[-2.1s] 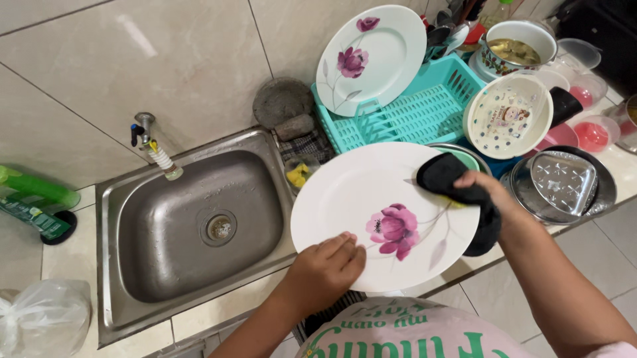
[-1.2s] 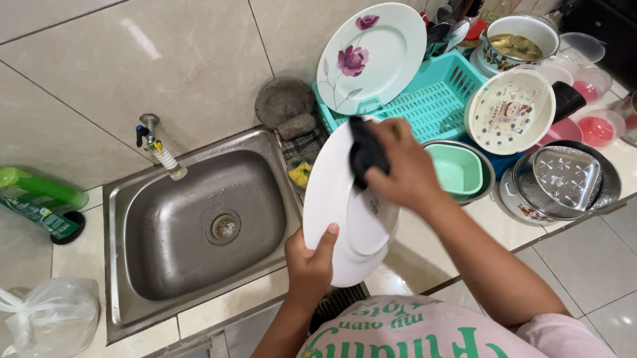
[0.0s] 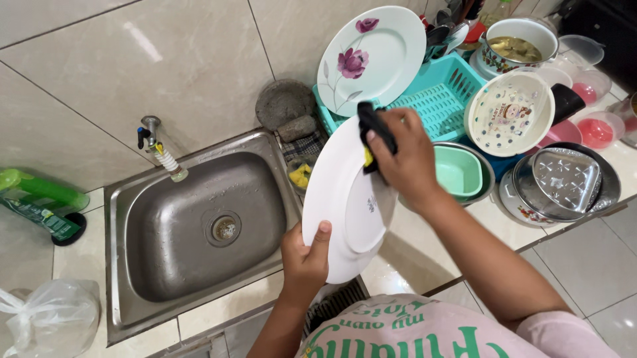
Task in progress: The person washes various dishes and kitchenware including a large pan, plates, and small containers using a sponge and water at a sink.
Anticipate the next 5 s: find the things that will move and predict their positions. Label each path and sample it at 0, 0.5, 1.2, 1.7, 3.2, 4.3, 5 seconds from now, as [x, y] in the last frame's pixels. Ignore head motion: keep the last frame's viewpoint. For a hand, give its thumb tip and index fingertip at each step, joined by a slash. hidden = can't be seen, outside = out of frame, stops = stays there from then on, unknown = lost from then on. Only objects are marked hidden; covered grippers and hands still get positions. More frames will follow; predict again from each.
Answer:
white plate with purple flowers: [349, 199] [347, 189] [317, 181] [353, 206] [379, 212] [369, 208] [343, 208]
black and yellow cloth: [373, 137] [351, 221] [396, 183] [342, 178] hidden hidden [412, 177]
left hand: [324, 223]/[333, 232] [289, 209]/[309, 208] [253, 215]/[267, 202] [300, 222]/[315, 218] [357, 252]/[360, 250] [310, 246]/[331, 236] [300, 263]/[313, 250]
right hand: [366, 140]/[371, 120] [334, 258]/[324, 232] [388, 184]/[396, 160] [342, 206]/[331, 178] [456, 148]/[401, 159] [445, 180]/[416, 174] [425, 160]/[430, 128]

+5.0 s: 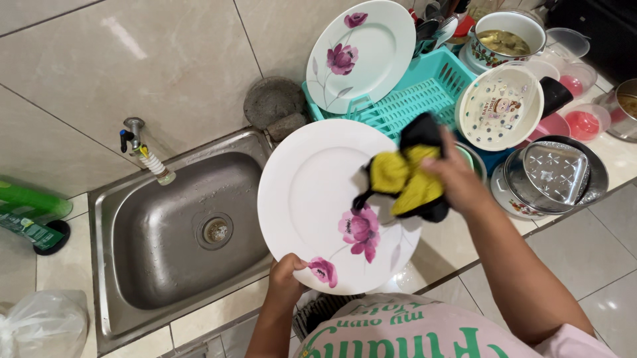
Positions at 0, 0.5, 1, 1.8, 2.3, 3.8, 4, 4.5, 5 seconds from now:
white plate with purple flowers: [340, 207] [366, 208] [337, 196] [294, 192] [313, 181] [406, 70] [396, 69] [388, 67] [376, 66]
black and yellow cloth: [410, 174] [370, 145] [375, 160] [377, 211] [402, 231] stops
left hand: [297, 263]/[311, 250] [335, 266]/[341, 257] [306, 259]/[319, 246] [273, 258]/[281, 250] [284, 243]/[287, 238] [379, 74]/[397, 53] [370, 61]/[383, 46] [370, 57]/[372, 19] [380, 140]/[360, 109]
right hand: [425, 158]/[430, 126] [357, 157]/[373, 124] [370, 172]/[372, 146] [371, 218]/[374, 195] [404, 197]/[411, 156] [428, 56]/[433, 48] [423, 56]/[424, 46] [413, 58]/[416, 43] [421, 48]/[427, 29]

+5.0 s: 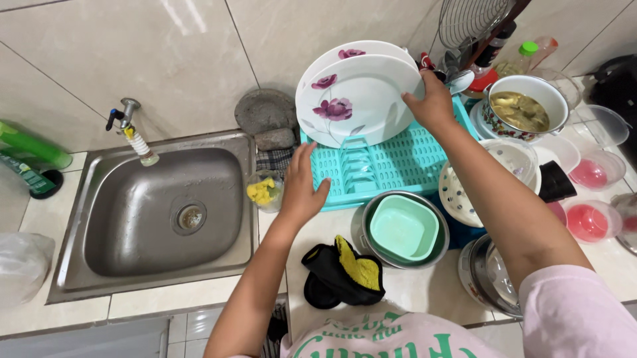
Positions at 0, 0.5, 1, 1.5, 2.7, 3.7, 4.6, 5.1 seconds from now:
white plate with purple flowers: [360, 101] [344, 96] stops
black and yellow cloth: [343, 273] [343, 273] [343, 273] [343, 273] [250, 219] [331, 209] [303, 208] [313, 219]
mint green square plastic container: [403, 229] [403, 229] [394, 224] [331, 184] [233, 196] [266, 231] [269, 208] [258, 208]
left hand: [328, 179]/[313, 144] [354, 235]/[350, 210] [384, 243]/[379, 248] [292, 188]/[299, 189] [230, 242]/[233, 221] [224, 226]/[244, 227] [243, 238]/[277, 215] [228, 211]/[242, 194]
right hand: [404, 95]/[414, 77] [391, 134]/[410, 99] [428, 220]/[432, 205] [384, 256]/[386, 245] [222, 252]/[238, 220] [327, 204]/[327, 186] [281, 239]/[282, 217] [294, 236]/[306, 216]

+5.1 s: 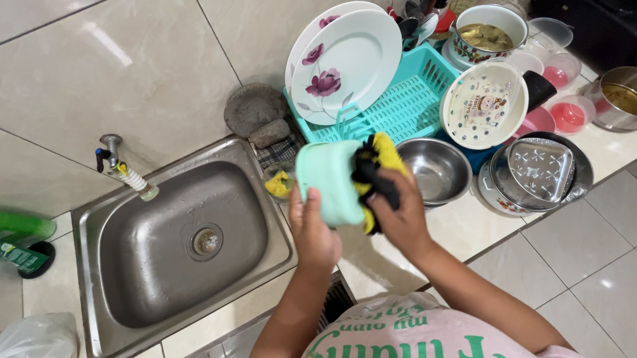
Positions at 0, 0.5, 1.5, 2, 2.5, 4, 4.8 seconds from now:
black and yellow cloth: [377, 179] [393, 174] [352, 225] [369, 187] [375, 185] [358, 212] [365, 199]
mint green square plastic container: [329, 183] [344, 190] [351, 193] [357, 204] [364, 202] [359, 196] [358, 210]
left hand: [312, 190]/[315, 172] [298, 187]/[319, 172] [335, 202]/[315, 169] [342, 216]/[332, 170] [352, 215]/[342, 168] [340, 212]/[338, 168] [359, 215]/[345, 179]
right hand: [377, 195]/[381, 173] [401, 168]/[389, 156] [348, 252]/[347, 229] [371, 206]/[363, 182] [358, 202]/[356, 178] [350, 217]/[343, 193] [366, 205]/[361, 185]

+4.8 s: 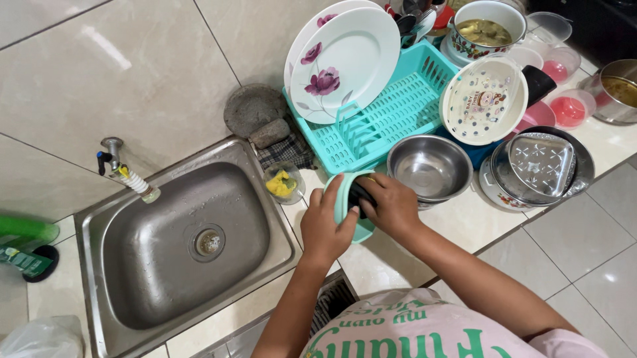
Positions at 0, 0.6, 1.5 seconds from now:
black and yellow cloth: [360, 195] [347, 219] [340, 226]
mint green square plastic container: [353, 206] [349, 203] [327, 204]
left hand: [355, 211]/[340, 176] [338, 208]/[329, 180] [314, 212]/[302, 184]
right hand: [362, 200]/[356, 181] [339, 225]/[337, 211] [350, 243]/[342, 218]

